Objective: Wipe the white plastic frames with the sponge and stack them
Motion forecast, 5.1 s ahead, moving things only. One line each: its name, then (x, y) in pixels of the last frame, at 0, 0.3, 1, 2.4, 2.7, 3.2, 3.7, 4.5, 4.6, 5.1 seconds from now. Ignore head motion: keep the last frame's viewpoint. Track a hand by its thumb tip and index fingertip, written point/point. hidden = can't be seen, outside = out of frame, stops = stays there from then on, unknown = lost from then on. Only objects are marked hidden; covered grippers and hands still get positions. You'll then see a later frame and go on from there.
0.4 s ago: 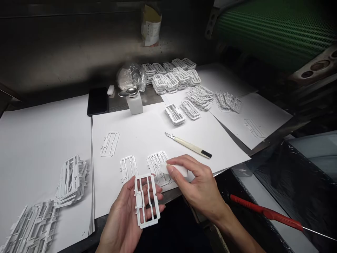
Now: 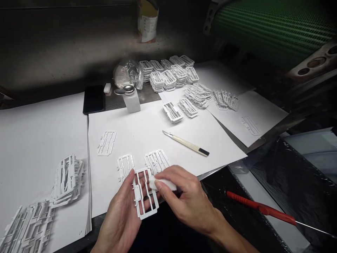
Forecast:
white sponge: (162, 184) (168, 204) (174, 208) (188, 183) (189, 182) (207, 181) (197, 185) (158, 194) (165, 195) (179, 190)
white plastic frame: (145, 193) (143, 192) (145, 197) (58, 178) (73, 176) (63, 179) stops
white plastic frame: (154, 164) (154, 164) (154, 164) (154, 164) (154, 164) (165, 167) (157, 206) (154, 223) (153, 220) (152, 220)
left hand: (140, 173)/(147, 171) (137, 173)/(146, 171) (142, 172)/(154, 165) (51, 156)/(65, 152) (71, 155)/(56, 158) (166, 158)/(154, 158) (161, 177)/(156, 175) (147, 183)/(157, 187) (147, 182)/(158, 189) (151, 181)/(164, 194)
right hand: (161, 184)/(153, 180) (168, 206)/(159, 204) (172, 206)/(164, 204) (187, 183)/(183, 177) (190, 182)/(186, 178) (205, 179)/(201, 174) (195, 182)/(191, 178) (163, 197)/(152, 191) (167, 196)/(156, 193) (178, 190)/(170, 186)

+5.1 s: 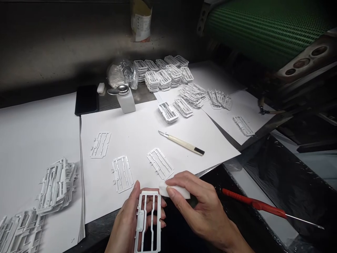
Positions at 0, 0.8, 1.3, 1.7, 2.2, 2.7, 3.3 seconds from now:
white sponge: (174, 190) (175, 192) (173, 193) (160, 207) (169, 227) (186, 203) (184, 201)
white plastic frame: (148, 222) (145, 220) (143, 218) (141, 208) (138, 205) (145, 198) (144, 197)
left hand: (146, 182)/(160, 194) (141, 181)/(157, 189) (138, 181)/(154, 186) (133, 176)/(146, 175) (130, 175)/(145, 174) (162, 193)/(148, 179) (161, 191)/(148, 179)
right hand: (174, 191)/(165, 186) (173, 191)/(166, 185) (172, 194)/(165, 187) (161, 210)/(151, 204) (169, 225)/(159, 221) (186, 200)/(182, 200) (184, 196)/(179, 196)

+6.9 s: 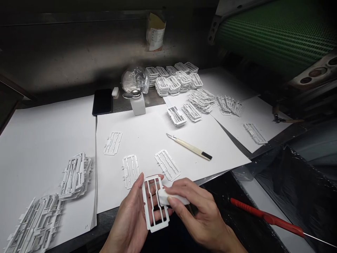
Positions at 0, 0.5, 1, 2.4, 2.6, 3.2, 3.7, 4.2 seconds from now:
white sponge: (172, 198) (163, 185) (157, 202) (177, 188) (180, 188) (178, 203) (173, 193) (159, 187)
white plastic frame: (156, 203) (157, 208) (155, 201) (152, 199) (151, 198) (151, 197) (152, 199) (155, 202)
right hand: (175, 200)/(167, 192) (165, 188)/(156, 181) (162, 203)/(152, 201) (176, 188)/(169, 186) (178, 186)/(172, 184) (176, 201)/(167, 197) (173, 195)/(165, 186) (162, 192)/(151, 187)

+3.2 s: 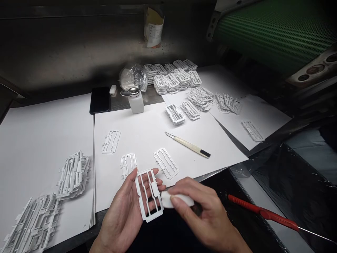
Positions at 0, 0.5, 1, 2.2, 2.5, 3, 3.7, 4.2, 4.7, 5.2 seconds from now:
white sponge: (176, 200) (171, 190) (158, 185) (177, 187) (176, 184) (188, 181) (206, 179) (191, 167) (191, 174) (183, 203)
white plastic frame: (150, 195) (151, 197) (153, 200) (113, 198) (48, 181) (75, 172) stops
white plastic frame: (166, 163) (166, 163) (166, 163) (166, 163) (166, 163) (166, 163) (175, 168) (178, 170) (163, 178) (154, 185)
left hand: (140, 170)/(157, 169) (142, 171)/(154, 171) (145, 173)/(156, 169) (116, 169)/(123, 172) (60, 157)/(60, 161) (102, 154)/(94, 149) (176, 161)/(164, 154) (175, 161)/(169, 157) (167, 157)/(166, 152) (155, 162)/(155, 157)
right hand: (174, 199)/(165, 195) (172, 192)/(163, 184) (160, 190)/(150, 185) (172, 184)/(167, 185) (173, 181)/(168, 181) (183, 178)/(179, 177) (203, 174)/(199, 173) (193, 163)/(186, 162) (195, 171)/(186, 169) (180, 201)/(172, 203)

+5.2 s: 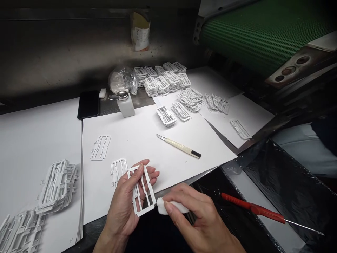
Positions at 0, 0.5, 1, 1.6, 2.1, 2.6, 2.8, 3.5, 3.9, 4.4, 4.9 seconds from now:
white sponge: (172, 207) (175, 200) (161, 202) (166, 201) (174, 199) (169, 199) (164, 192) (155, 219) (167, 204) (173, 205) (175, 203)
left hand: (145, 166)/(146, 160) (144, 166)/(144, 160) (138, 163)/(142, 160) (142, 164)/(147, 161) (141, 164)/(146, 162) (135, 163)/(147, 163) (138, 165)/(150, 164) (135, 164)/(146, 163) (138, 165)/(147, 164) (136, 165)/(145, 163) (134, 164)/(149, 164)
right hand: (169, 204)/(161, 208) (175, 200)/(166, 202) (166, 204)/(155, 203) (160, 200)/(153, 194) (168, 198)/(164, 197) (164, 200)/(159, 196) (159, 197)/(153, 188) (153, 222)/(146, 213) (164, 203)/(157, 195) (168, 206)/(162, 205) (171, 203)/(167, 205)

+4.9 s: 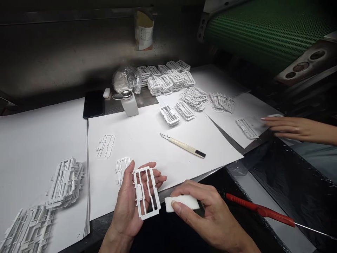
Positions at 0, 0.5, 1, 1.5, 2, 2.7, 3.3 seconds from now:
white sponge: (181, 203) (183, 196) (170, 179) (173, 177) (181, 181) (160, 236) (172, 236)
white plastic frame: (146, 193) (149, 195) (158, 206) (159, 207) (156, 198) (150, 183) (140, 194)
left hand: (139, 163)/(154, 163) (142, 163)/(159, 165) (150, 168)/(165, 177) (153, 166)/(166, 177) (149, 165)/(159, 173) (143, 159)/(154, 162) (141, 166)/(147, 160)
right hand: (176, 203)/(172, 204) (178, 195)/(174, 193) (162, 176)/(157, 175) (165, 176)/(160, 172) (175, 178)/(172, 176) (162, 242)/(154, 225) (173, 246)/(161, 233)

